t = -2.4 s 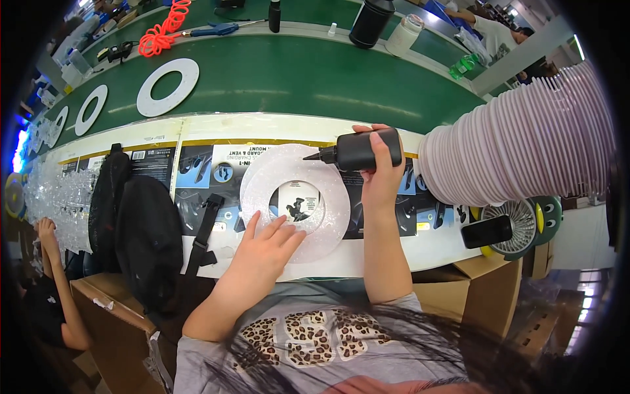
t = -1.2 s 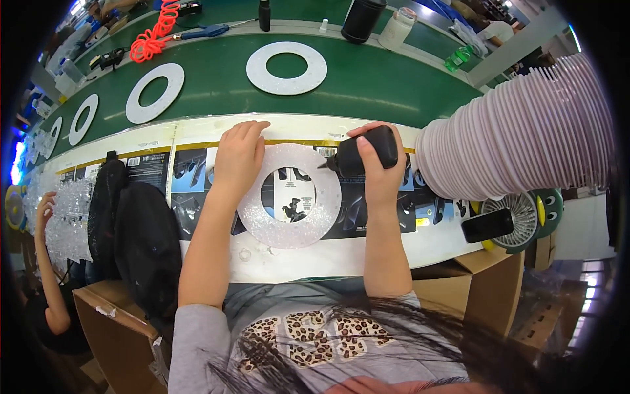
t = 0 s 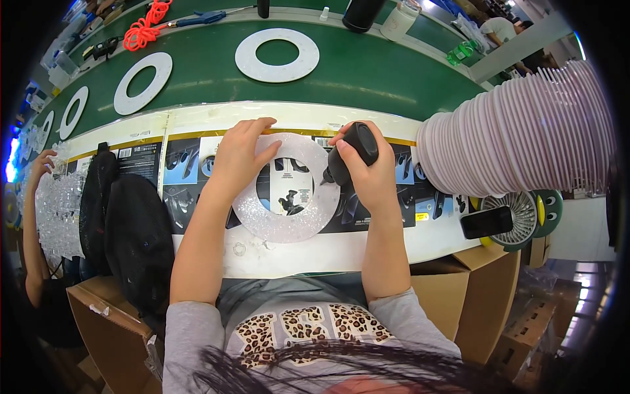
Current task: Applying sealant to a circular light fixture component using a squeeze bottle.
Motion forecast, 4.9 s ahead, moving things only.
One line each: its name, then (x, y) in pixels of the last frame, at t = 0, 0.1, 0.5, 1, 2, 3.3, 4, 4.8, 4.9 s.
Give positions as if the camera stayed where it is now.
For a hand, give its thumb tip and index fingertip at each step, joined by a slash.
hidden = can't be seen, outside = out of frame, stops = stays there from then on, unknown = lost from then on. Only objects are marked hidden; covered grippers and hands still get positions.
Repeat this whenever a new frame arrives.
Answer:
white translucent plastic ring: (285, 187) (286, 187) (286, 187) (277, 172) stops
black squeeze bottle: (352, 154) (352, 154) (354, 153) (363, 149) (363, 140) (364, 145) (358, 146) (351, 147) (350, 148)
left hand: (276, 143)/(271, 123) (278, 145)/(271, 124) (277, 154)/(275, 125) (263, 148)/(262, 120) (259, 143)/(254, 118) stops
right hand: (341, 144)/(344, 137) (341, 144)/(344, 137) (343, 143)/(346, 136) (356, 136)/(361, 125) (357, 126)/(362, 118) (357, 131)/(361, 124) unknown

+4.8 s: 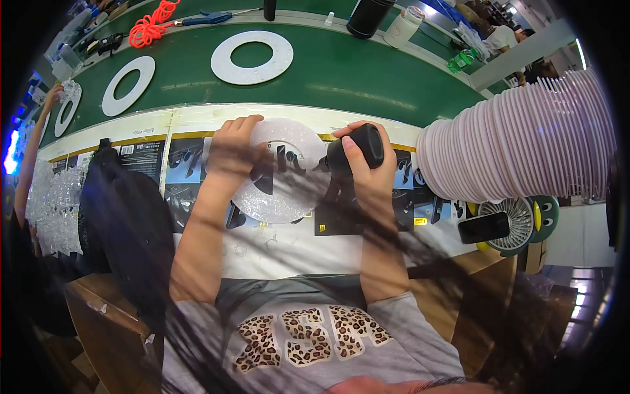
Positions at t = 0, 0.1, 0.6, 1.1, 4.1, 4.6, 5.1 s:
black squeeze bottle: (354, 152) (353, 152) (352, 152) (352, 152) (335, 169) stops
right hand: (347, 139)/(350, 130) (346, 139)/(349, 130) (344, 139)/(348, 130) (343, 138)/(347, 129) (331, 156)/(326, 149) (331, 153)/(327, 148) (332, 151)/(328, 146)

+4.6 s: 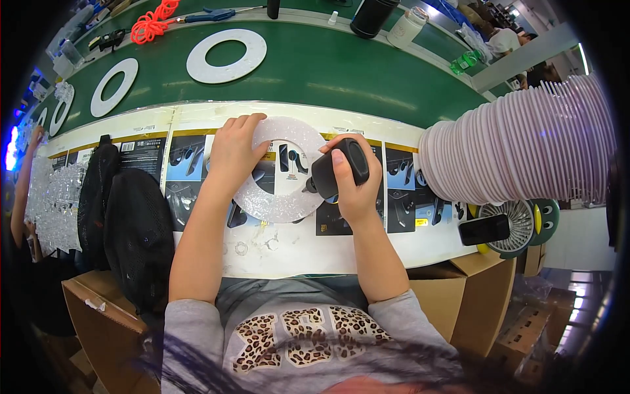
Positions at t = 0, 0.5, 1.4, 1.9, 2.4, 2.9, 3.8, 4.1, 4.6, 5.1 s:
black squeeze bottle: (339, 168) (339, 167) (340, 167) (340, 167) (348, 167) (330, 172) stops
right hand: (335, 152)/(331, 147) (336, 150)/(331, 146) (336, 149)/(330, 145) (336, 149)/(330, 145) (346, 151)/(340, 145) (325, 167)/(323, 151) stops

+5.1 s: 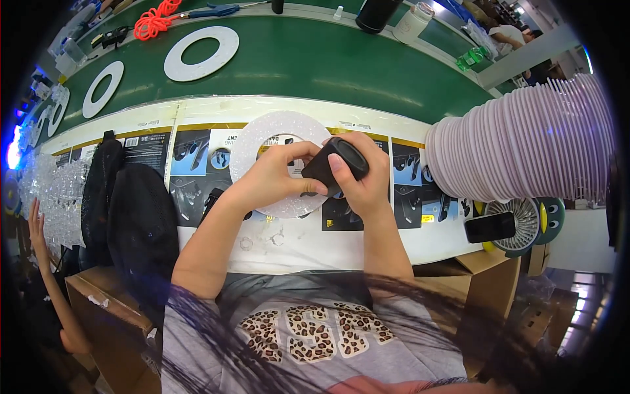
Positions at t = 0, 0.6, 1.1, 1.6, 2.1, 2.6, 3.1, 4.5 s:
left hand: (324, 196)/(324, 165) (330, 200)/(330, 172) (323, 200)/(330, 170) (324, 199)/(329, 171) (327, 203)/(330, 170) (335, 198)/(335, 165) stops

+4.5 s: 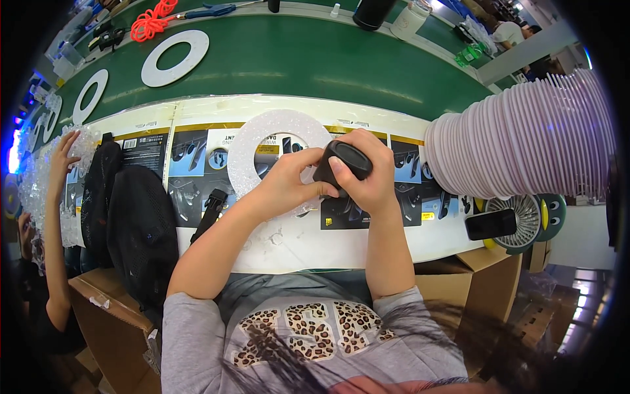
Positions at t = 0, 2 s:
black squeeze bottle: (342, 168) (311, 170)
left hand: (335, 197)/(332, 165) (299, 193)/(301, 165)

